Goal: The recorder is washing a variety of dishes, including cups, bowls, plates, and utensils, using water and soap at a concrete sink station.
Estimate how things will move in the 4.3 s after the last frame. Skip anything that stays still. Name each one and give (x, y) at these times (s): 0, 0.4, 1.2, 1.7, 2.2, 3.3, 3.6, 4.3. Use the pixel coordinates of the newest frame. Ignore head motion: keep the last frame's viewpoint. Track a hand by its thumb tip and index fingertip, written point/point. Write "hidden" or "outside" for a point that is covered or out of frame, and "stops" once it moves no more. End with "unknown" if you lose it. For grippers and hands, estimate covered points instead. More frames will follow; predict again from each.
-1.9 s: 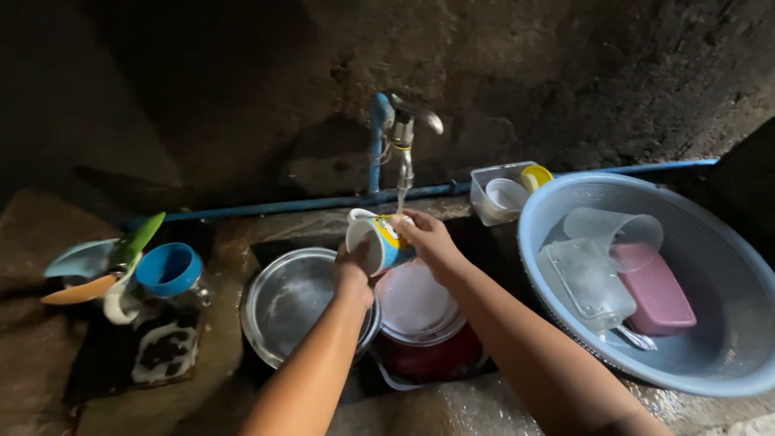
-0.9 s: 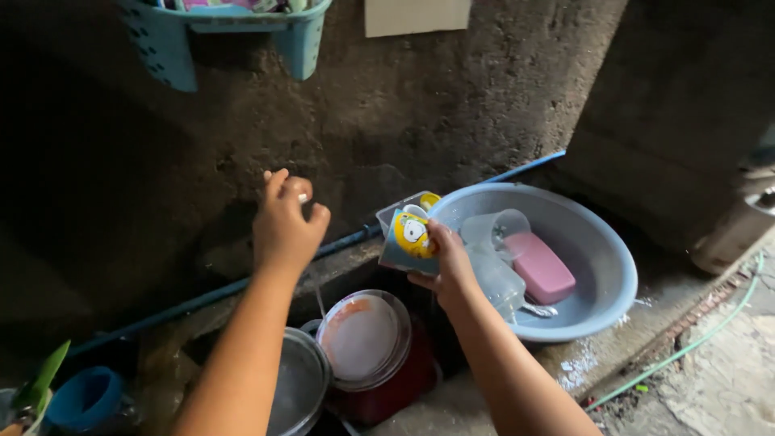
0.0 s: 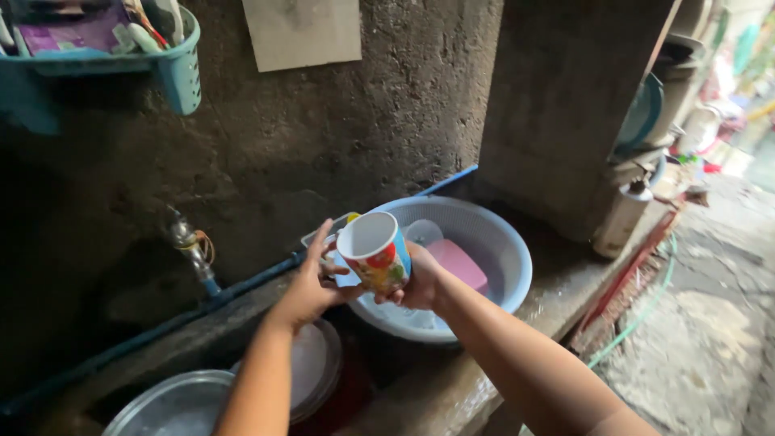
blue and yellow cartoon mug: (374, 254) (424, 223) (455, 191) (422, 209) (407, 223) (436, 223) stops
translucent plastic tumbler with green logo: (420, 235) (420, 235) (457, 185) (451, 226) (450, 229) (457, 254) (450, 245) (438, 235)
left hand: (358, 290)/(327, 221) (386, 264)/(377, 256) (395, 229)/(393, 236) (398, 234)/(379, 238) (374, 233)/(371, 248) (414, 239)/(400, 229) (427, 240)/(422, 233) (455, 262)/(410, 212)
right hand: (387, 237)/(357, 258) (421, 236)/(414, 214) (464, 214)/(495, 193) (465, 254)/(476, 224) (462, 254)/(473, 225) (479, 265)/(461, 211) (474, 254)/(461, 210) (445, 242)/(445, 201)

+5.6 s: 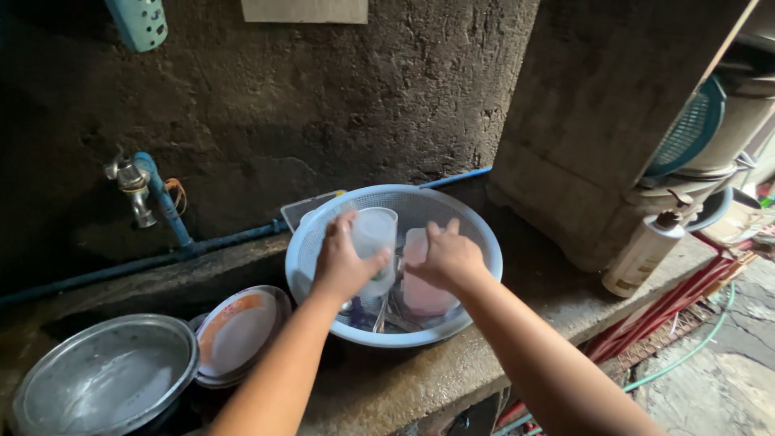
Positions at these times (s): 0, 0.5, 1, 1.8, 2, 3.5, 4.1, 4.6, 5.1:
metal faucet lever: (115, 162) (115, 162) (115, 162) (115, 162) (115, 162) (115, 162) (115, 162) (89, 157) (162, 154)
translucent plastic tumbler with green logo: (374, 247) (359, 262) (370, 260) stops
clear rectangular plastic container: (427, 269) (418, 286) (440, 269) stops
blue plastic cup: hidden hidden outside (36, 331) (91, 312) (168, 317) (178, 303) stops
clear drinking glass: hidden hidden outside (64, 353) (96, 343) (192, 317) (204, 308) (213, 300) (213, 300)
white mug with colorful print: hidden hidden outside outside outside outside (186, 312) (124, 326) (80, 315)
green plastic serving spoon: hidden hidden outside outside outside (11, 335) (157, 305) outside outside
light blue plastic ladle: hidden hidden outside outside outside outside (153, 283) (71, 311) (62, 302)
orange plastic rice paddle: hidden hidden outside outside outside outside (208, 322) (143, 339) (168, 335)
left hand: (385, 252)/(351, 212) (371, 271)/(349, 220) (263, 272)/(259, 256) (123, 344)/(117, 347) (157, 344)/(154, 352) (69, 376)/(49, 366) (247, 338)/(253, 350) (205, 373)/(211, 339) (135, 385)/(134, 378)
right hand: (406, 270)/(434, 226) (391, 262)/(389, 230) (285, 286)/(279, 279) (239, 307)/(237, 303) (249, 298)/(248, 294) (193, 333)/(190, 310) (273, 297)/(264, 286) (146, 187)/(152, 158) (199, 184)/(199, 161)

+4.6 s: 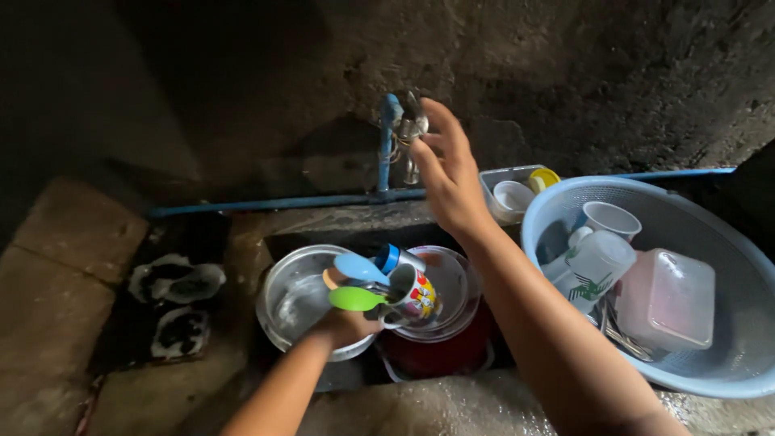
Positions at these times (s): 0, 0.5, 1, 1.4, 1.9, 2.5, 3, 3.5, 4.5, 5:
blue plastic cup: (389, 259) (389, 259) (375, 264) (401, 239) (399, 233) (277, 260) (249, 227) (375, 225) (378, 233) (375, 221)
white mug with colorful print: (411, 297) (396, 281) stops
green plastic serving spoon: (355, 298) (385, 292) stops
orange plastic rice paddle: (334, 279) (329, 253) stops
left hand: (384, 326)/(386, 292) (312, 313)/(308, 306) (384, 276)/(374, 250) (401, 269)/(388, 229) (417, 257)/(381, 212) (244, 274)/(248, 261) (223, 246)/(221, 242) (356, 227)/(360, 228) (363, 216)/(377, 238) (314, 245)/(313, 236)
right hand: (420, 146)/(425, 113) (440, 144)/(441, 118) (400, 273)/(392, 260) (407, 262)/(418, 249) (425, 231)/(427, 209) (288, 290)/(280, 234) (260, 250)/(256, 190) (388, 217)/(396, 219) (373, 234)/(385, 226) (374, 250)/(388, 197)

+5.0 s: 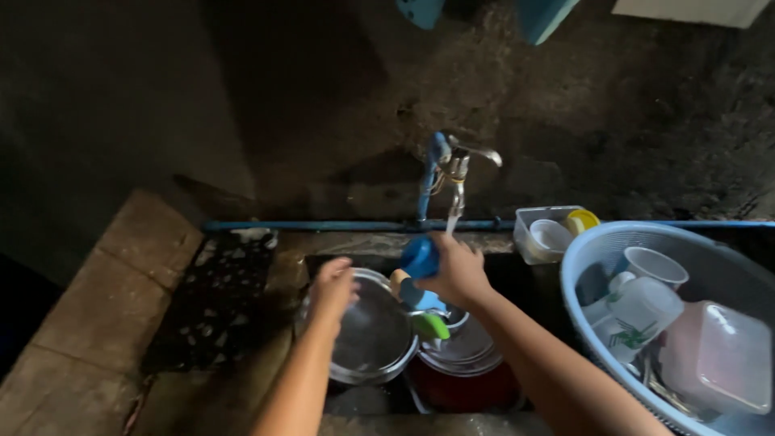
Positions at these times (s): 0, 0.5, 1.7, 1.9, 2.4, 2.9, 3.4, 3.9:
blue plastic cup: (421, 257) (298, 212) (437, 262) (436, 261) (410, 252) (317, 261) (421, 254) (418, 251)
left hand: (354, 272)/(353, 263) (286, 240)/(289, 237) (435, 289)/(433, 240) (436, 290)/(432, 239) (391, 287)/(382, 256) (256, 308)/(252, 304) (414, 272)/(394, 252) (389, 234)/(403, 250)
right hand: (416, 284)/(433, 233) (290, 247)/(306, 180) (434, 286)/(431, 282) (430, 282)/(425, 276) (403, 276)/(406, 237) (274, 305)/(242, 289) (431, 237)/(443, 239) (432, 280)/(439, 268)

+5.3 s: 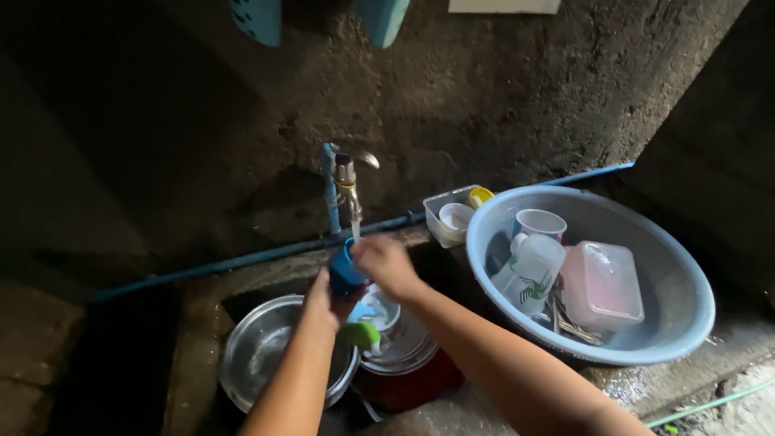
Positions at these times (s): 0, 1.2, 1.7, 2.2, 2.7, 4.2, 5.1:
translucent plastic tumbler with green logo: (532, 272) (532, 272) (532, 272) (532, 272) (532, 272) (545, 265) (553, 278)
blue plastic cup: (348, 266) (354, 250) (346, 255) (351, 251) (381, 257) (545, 251) (557, 265)
green plastic serving spoon: (358, 334) (358, 334) (358, 334) (358, 334) (358, 334) (358, 334) (366, 265)
left hand: (331, 258)/(350, 264) (333, 253)/(337, 257) (322, 234)/(336, 244) (333, 243)/(348, 251) (388, 251)/(354, 233) (477, 264)/(475, 222) (356, 295)/(347, 275)
right hand: (365, 252)/(363, 252) (344, 253)/(347, 255) (343, 265)/(341, 259) (347, 263)/(358, 264) (372, 185)/(381, 161) (536, 266)/(540, 220) (370, 277)/(364, 265)

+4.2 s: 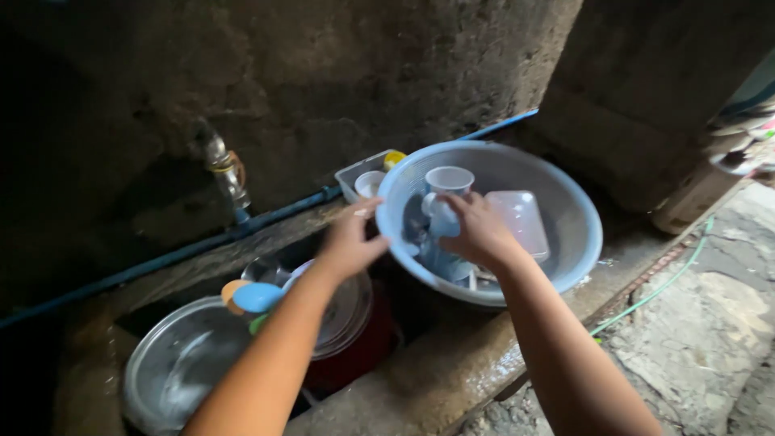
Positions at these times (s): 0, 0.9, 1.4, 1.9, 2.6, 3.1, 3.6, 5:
metal faucet lever: (207, 133) (207, 133) (220, 161) (209, 150) (224, 137) stops
green plastic serving spoon: (259, 323) (262, 265) (268, 268) (263, 264) (263, 271) (266, 265) (273, 260) hidden
light blue plastic ladle: (258, 297) (258, 297) (258, 297) (258, 297) (258, 297) (258, 297) (258, 297) (250, 275)
left hand: (387, 243)/(380, 201) (265, 296)/(255, 276) (278, 292)/(293, 302) (271, 285)/(292, 295) (259, 287)/(278, 311) (272, 293)/(281, 298) (278, 294)/(286, 306) (261, 278)/(238, 275)
right hand: (441, 238)/(440, 191) (277, 274)/(270, 262) (242, 174)/(223, 146) (229, 158)/(214, 137) (267, 260)/(267, 256) (270, 235)/(264, 257) (270, 234)/(264, 244) (373, 212)/(387, 173)

